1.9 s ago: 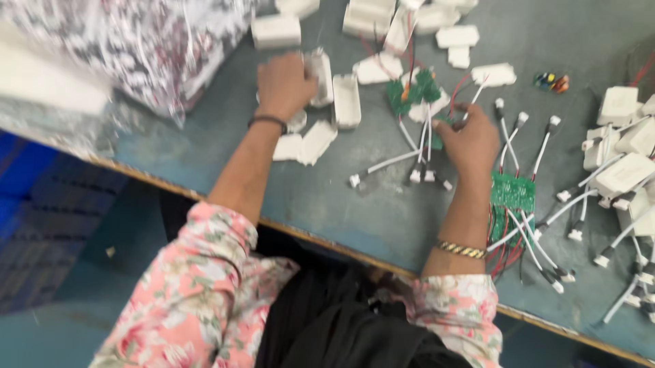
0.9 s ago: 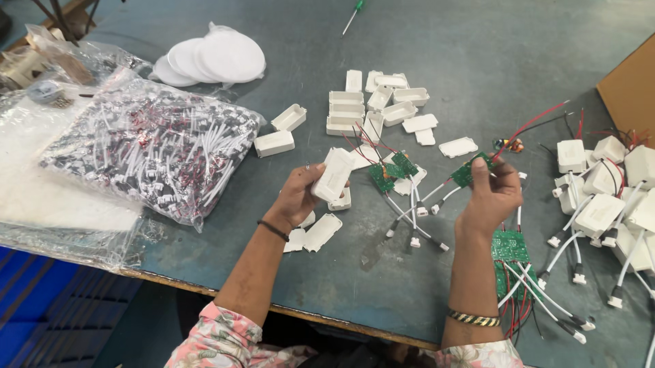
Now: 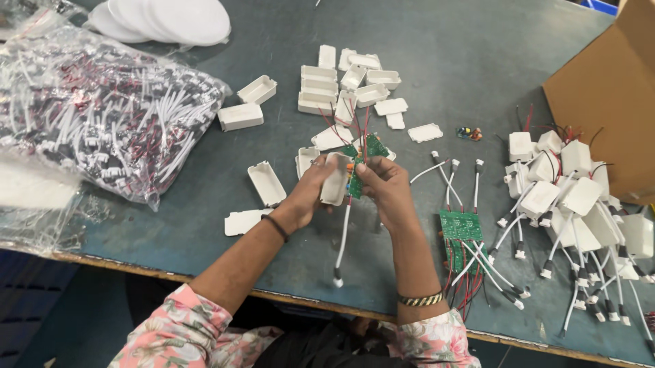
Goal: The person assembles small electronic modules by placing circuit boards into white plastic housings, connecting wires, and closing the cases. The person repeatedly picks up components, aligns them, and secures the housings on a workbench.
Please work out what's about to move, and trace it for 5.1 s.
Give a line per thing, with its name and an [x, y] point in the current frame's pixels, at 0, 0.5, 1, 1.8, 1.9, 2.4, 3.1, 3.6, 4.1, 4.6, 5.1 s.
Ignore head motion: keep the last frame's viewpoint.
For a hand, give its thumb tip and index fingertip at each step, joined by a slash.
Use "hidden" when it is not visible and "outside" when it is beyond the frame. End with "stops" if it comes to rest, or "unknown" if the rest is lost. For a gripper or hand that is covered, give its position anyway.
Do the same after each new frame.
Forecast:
white plastic housing: [335, 179] [335, 178] [334, 178] [337, 170] [339, 172] [321, 161] [314, 156] [297, 151] [264, 133] [307, 153] [328, 169]
green circuit board with wires: [355, 179] [340, 185] [338, 183] [343, 168] [343, 169] [321, 159] [314, 155] [297, 150] [261, 134] [307, 152] hidden
flat white plastic lid: [298, 214] [298, 214] [298, 214] [298, 214] [298, 214] [298, 214] [298, 214] [298, 214] [288, 217] [354, 167] [332, 168]
left hand: [335, 160]/[344, 163] [332, 157]/[346, 157] [332, 159]/[345, 156] [346, 183]/[344, 149] [347, 184]/[344, 146] [327, 162]/[314, 133] [319, 159]/[306, 134] [302, 151]/[292, 129] [261, 131]/[265, 116] [308, 151]/[304, 133] [324, 162]/[319, 137]
right hand: [360, 165]/[358, 163] [340, 175]/[351, 166] [345, 172]/[351, 165] [348, 166]/[357, 156] [348, 167]/[362, 151] [338, 173]/[349, 171] [326, 188]/[337, 168] [378, 162]/[384, 159] [299, 231]/[288, 207] [366, 164]/[365, 159] [343, 175]/[345, 159]

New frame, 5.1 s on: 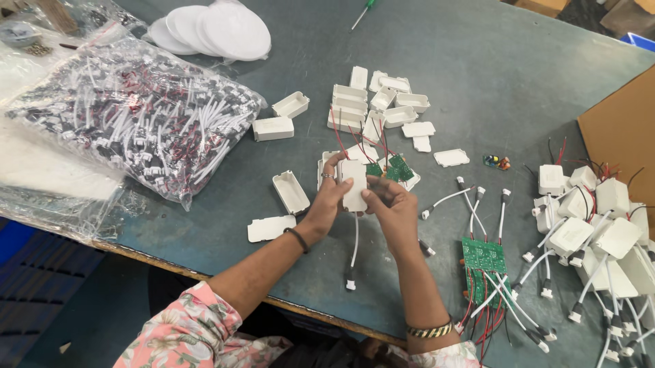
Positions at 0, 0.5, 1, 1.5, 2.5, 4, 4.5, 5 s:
white plastic housing: [350, 186] [351, 188] [366, 192] [365, 201] [381, 194] hidden hidden hidden
flat white plastic lid: [354, 185] [354, 187] [367, 190] [366, 200] [381, 190] hidden hidden hidden
green circuit board with wires: [398, 169] [398, 169] [398, 169] [398, 169] [398, 169] [398, 169] [465, 161] [461, 160]
left hand: [347, 179]/[344, 155] [358, 188]/[351, 158] [367, 210]/[368, 170] [372, 206]/[369, 171] [379, 219]/[378, 176] [318, 149]/[316, 161] [315, 137]/[312, 147] [348, 119]/[343, 116]
right hand: [365, 193]/[367, 178] [364, 193]/[368, 180] [360, 193]/[372, 168] [369, 185]/[361, 183] [385, 164]/[389, 155] [454, 151]/[463, 146] [462, 160]/[459, 158] [451, 161]/[451, 162]

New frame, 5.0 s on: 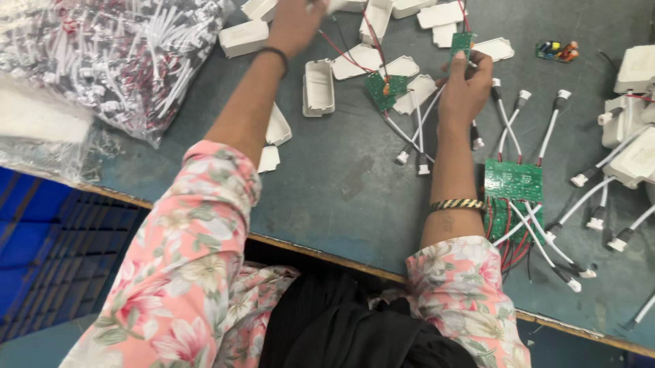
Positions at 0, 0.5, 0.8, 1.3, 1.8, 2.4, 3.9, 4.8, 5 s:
white plastic housing: [338, 4] [325, 32] [326, 56] [331, 56] [326, 55] [325, 60] [327, 60] [338, 58] [343, 63]
green circuit board with wires: [461, 49] [446, 50] [426, 35] [380, 26] [293, 33] [298, 41] [312, 51] [327, 49] [338, 54]
left hand: [327, 5]/[323, 3] [299, 16]/[340, 18] [313, 50]/[341, 31] [340, 69]/[340, 47] [319, 48]/[328, 24] [309, 43]/[320, 21] [327, 51]/[323, 19] [346, 75]/[345, 25] [354, 98]/[345, 25]
right hand: [461, 53]/[462, 56] [475, 50]/[457, 50] [453, 49]/[448, 37] [433, 49]/[430, 29] [331, 70]/[345, 57] [330, 76]/[341, 66] [343, 92]/[334, 68] [343, 75]/[352, 61] [342, 72]/[363, 61]

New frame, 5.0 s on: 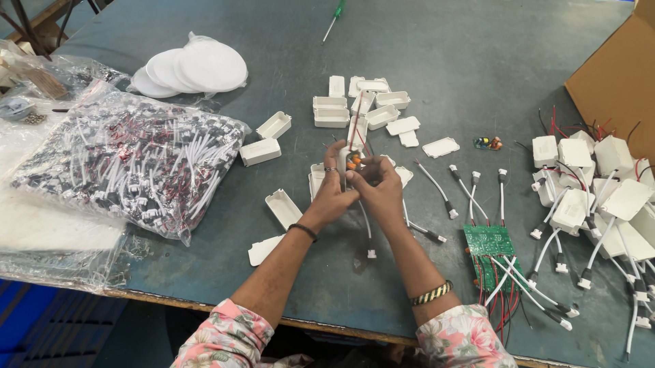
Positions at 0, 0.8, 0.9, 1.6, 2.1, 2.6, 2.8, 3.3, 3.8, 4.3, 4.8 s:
green circuit board with wires: [355, 164] [355, 170] [355, 171] [353, 174] [343, 170] stops
left hand: [359, 190]/[346, 143] [343, 162]/[347, 145] [342, 162]/[346, 144] [351, 166]/[356, 154] [349, 174]/[334, 141] [349, 176]/[334, 142] [349, 176]/[334, 140] [345, 174]/[333, 142] [343, 173]/[332, 143] [344, 175]/[336, 144] [341, 176]/[340, 143]
right hand: [349, 173]/[362, 164] [359, 170]/[365, 158] [359, 169]/[365, 157] [358, 172]/[364, 164] [347, 185]/[349, 165] [348, 196]/[345, 163] [353, 194]/[347, 163] [350, 192]/[347, 164] [346, 197]/[346, 168] [353, 185]/[348, 163] [348, 193]/[348, 160]

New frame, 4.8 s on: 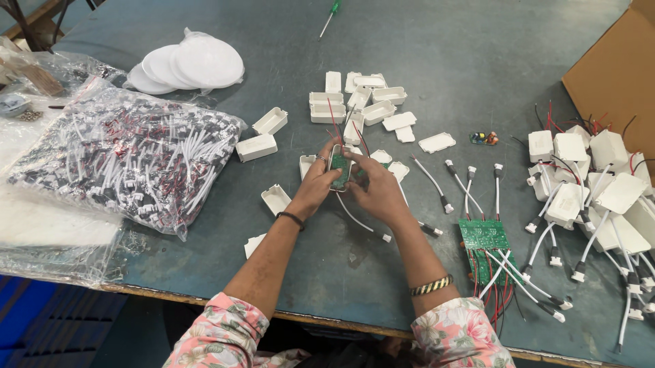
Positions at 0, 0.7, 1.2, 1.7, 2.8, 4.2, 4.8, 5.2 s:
green circuit board with wires: [340, 168] [345, 175] [347, 179] [348, 178] [346, 172] [345, 168] [350, 179] [350, 172]
left hand: [340, 171]/[339, 138] [344, 181]/[348, 146] [342, 174]/[350, 153] [340, 164]/[350, 151] [346, 179]/[345, 153] [346, 173]/[340, 146] [352, 179]/[339, 138] [352, 181]/[348, 143]
right hand: [347, 188]/[346, 155] [346, 196]/[345, 158] [346, 198]/[348, 161] [343, 197]/[351, 159] [346, 192]/[350, 163] [351, 177]/[360, 175] [355, 177]/[351, 154] [361, 168]/[357, 151]

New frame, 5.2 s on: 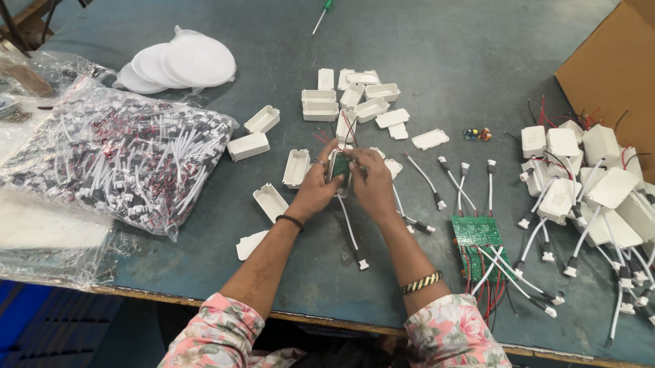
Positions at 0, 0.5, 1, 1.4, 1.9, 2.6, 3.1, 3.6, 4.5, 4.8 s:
white plastic housing: [340, 172] [345, 178] [345, 175] [311, 148] [348, 177] [353, 182] [352, 182] [335, 166] [341, 175] [344, 175]
green circuit board with wires: [341, 170] [346, 176] [346, 173] [310, 146] [348, 177] [352, 181] [352, 181] hidden hidden hidden
flat white plastic lid: [392, 168] [392, 168] [392, 168] [392, 168] [382, 187] [405, 190] [417, 188] [336, 153] [346, 171] [344, 173]
left hand: [343, 179]/[338, 141] [348, 185]/[344, 146] [347, 177]/[346, 146] [313, 151]/[307, 129] [347, 182]/[347, 153] [354, 185]/[356, 159] [353, 184]/[352, 158] [346, 170]/[336, 146] [343, 171]/[342, 151] [339, 163]/[344, 150]
right hand: [351, 165]/[347, 149] [354, 167]/[352, 155] [363, 154]/[366, 153] [404, 159]/[408, 150] [375, 195]/[387, 154] [396, 189]/[407, 163] [431, 179]/[434, 155] [342, 169]/[340, 152] [354, 169]/[356, 154] [351, 172]/[354, 157]

